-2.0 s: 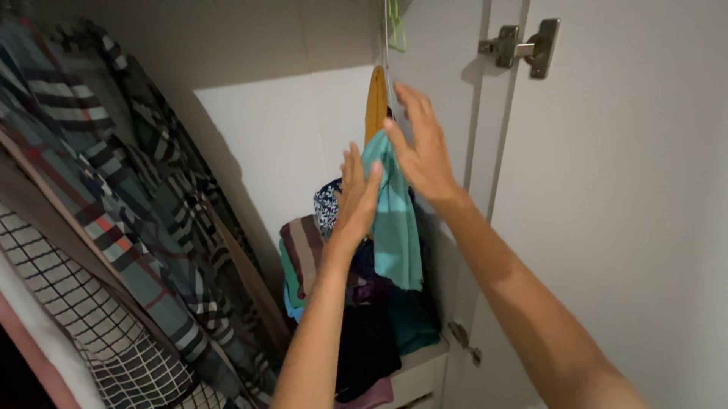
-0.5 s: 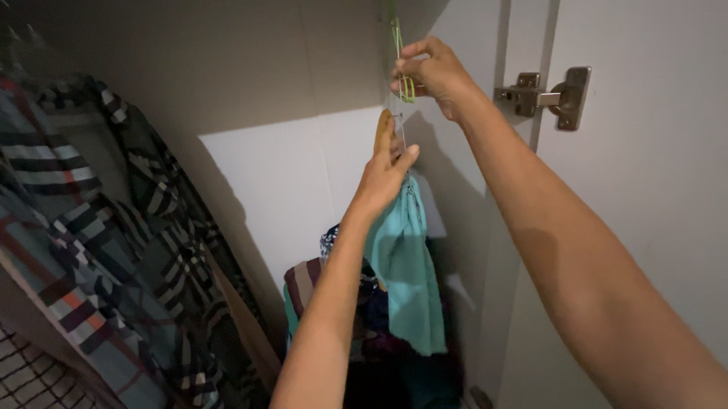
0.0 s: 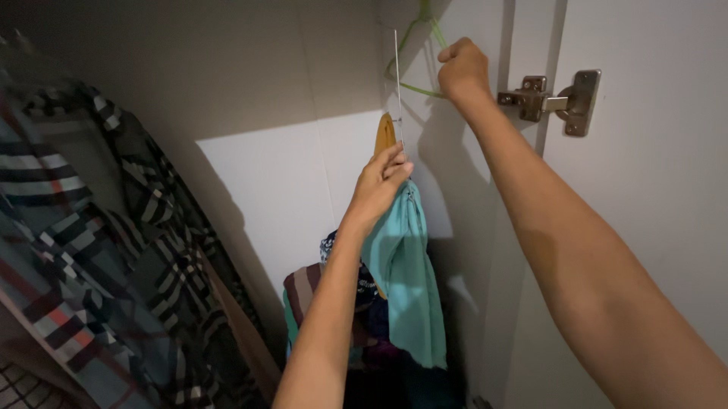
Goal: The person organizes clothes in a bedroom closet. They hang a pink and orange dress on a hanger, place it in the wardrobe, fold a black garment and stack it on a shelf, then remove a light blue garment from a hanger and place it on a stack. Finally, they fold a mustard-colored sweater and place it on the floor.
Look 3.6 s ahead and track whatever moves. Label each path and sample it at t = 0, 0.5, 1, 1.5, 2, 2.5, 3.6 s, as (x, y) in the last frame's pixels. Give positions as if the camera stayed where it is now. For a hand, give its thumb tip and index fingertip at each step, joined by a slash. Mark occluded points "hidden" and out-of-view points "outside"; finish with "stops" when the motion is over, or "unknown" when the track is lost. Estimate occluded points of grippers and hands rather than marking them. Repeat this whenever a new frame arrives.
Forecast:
tiered wire hanger with orange, turquoise and dark garments: (402, 222) (404, 220) (400, 213) (395, 209) (398, 205) (402, 201) (393, 192)
green plastic hanger: (430, 62) (456, 52) stops
left hand: (409, 166)/(401, 144) (418, 176)/(405, 144) (409, 162)/(380, 122) (418, 114)/(377, 59) (428, 101)/(404, 50) (412, 117)/(371, 91) (399, 114)/(369, 90)
right hand: (456, 68)/(445, 54) (413, 2)/(401, 28) (395, 9)/(393, 16) (390, 14)/(392, 18) (406, 0)/(409, 2) outside outside

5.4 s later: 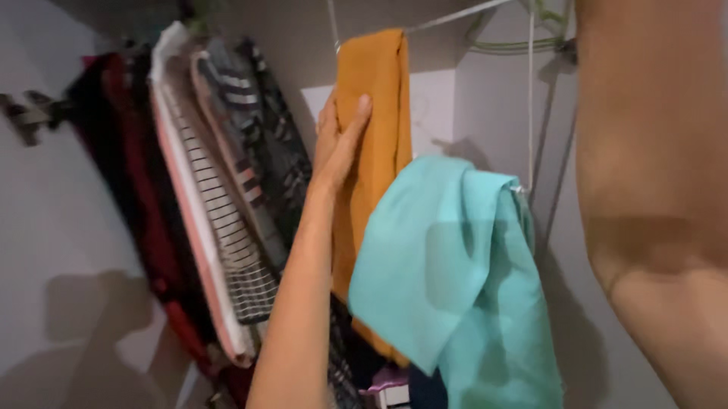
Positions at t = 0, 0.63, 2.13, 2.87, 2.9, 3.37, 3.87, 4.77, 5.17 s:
tiered wire hanger with orange, turquoise and dark garments: (409, 210) (269, 314) outside outside outside outside outside outside outside
left hand: (368, 102)/(340, 83) (112, 167)/(116, 158) outside unknown

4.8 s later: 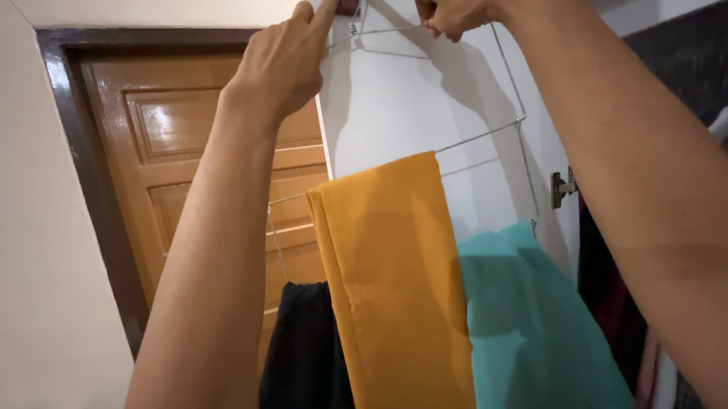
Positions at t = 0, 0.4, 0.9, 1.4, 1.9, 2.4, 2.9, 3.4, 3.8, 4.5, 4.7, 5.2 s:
tiered wire hanger with orange, turquoise and dark garments: (400, 259) (380, 266) (377, 271) (382, 274) (663, 386) (663, 386) (663, 386) (663, 386) (663, 386) hidden hidden hidden
left hand: (301, 56)/outside (304, 62)/(325, 6) (300, 59)/(307, 15) (360, 85)/(335, 21) (513, 135)/(494, 69) outside outside outside outside outside outside outside
right hand: (443, 35)/(436, 28) (442, 46)/(428, 43) (438, 37)/(409, 17) (438, 68)/(414, 21) (522, 131)/(526, 69) outside outside outside outside outside outside outside

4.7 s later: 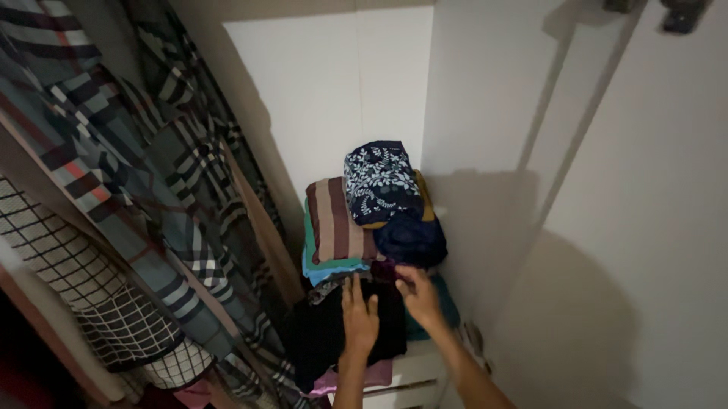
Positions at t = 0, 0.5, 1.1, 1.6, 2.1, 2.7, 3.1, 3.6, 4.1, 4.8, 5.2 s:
folded navy garment with white leaf print: (381, 183) (381, 183) (376, 187) (376, 183) (370, 216) (356, 288) (360, 287) (358, 287) (356, 283) (353, 288) (349, 288)
left hand: (374, 295)/(355, 274) (366, 242)/(350, 228) (362, 218)/(349, 216) (363, 210)/(360, 211) (351, 257)/(350, 252) (336, 321)/(342, 315) (343, 319)/(318, 302) (373, 313)/(362, 288) (373, 305)/(360, 283) (371, 332)/(363, 300) (352, 313)/(339, 290)
right hand: (398, 282)/(398, 268) (397, 239)/(407, 226) (397, 205)/(418, 195) (398, 200)/(407, 197) (391, 237)/(388, 230) (382, 301)/(376, 306) (381, 294)/(391, 298) (386, 302)/(387, 281) (388, 297)/(394, 278) (379, 321)/(381, 293) (376, 306)/(375, 284)

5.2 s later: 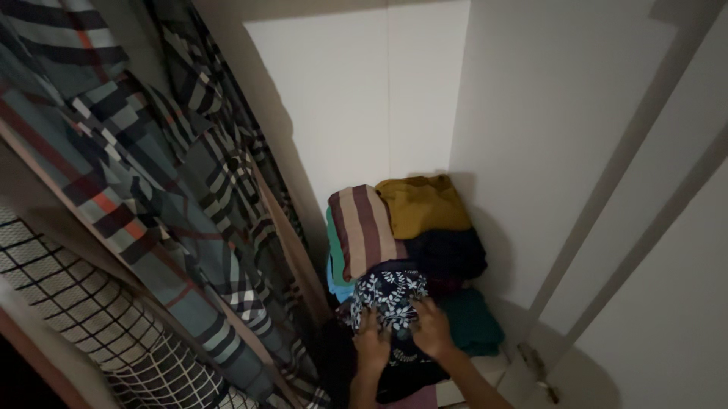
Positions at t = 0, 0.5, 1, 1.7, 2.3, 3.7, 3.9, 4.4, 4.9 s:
folded mustard ribbed sweater: (423, 207) (423, 207) (423, 207) (423, 207) (420, 192) (406, 349) outside outside hidden
left hand: (388, 330)/(372, 306) (363, 317)/(343, 302) (376, 276)/(361, 262) (405, 267)/(392, 252) (405, 274)/(395, 263) (346, 325)/(370, 321) (348, 365)/(359, 321) outside/(330, 386) outside
right hand: (415, 323)/(411, 300) (392, 311)/(388, 287) (406, 276)/(410, 258) (424, 255)/(430, 236) (437, 220)/(431, 237) (469, 299)/(441, 317) (420, 328)/(417, 323) (415, 397)/(409, 381) outside

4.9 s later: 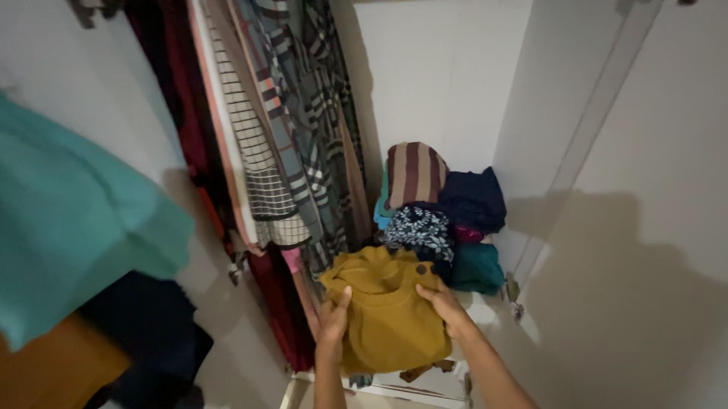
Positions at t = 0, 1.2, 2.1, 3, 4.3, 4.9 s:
folded mustard ribbed sweater: (384, 311) outside outside outside outside outside
left hand: (349, 287)/(337, 283) outside outside outside outside outside
right hand: (416, 285)/(420, 277) outside/(338, 404) outside outside outside outside

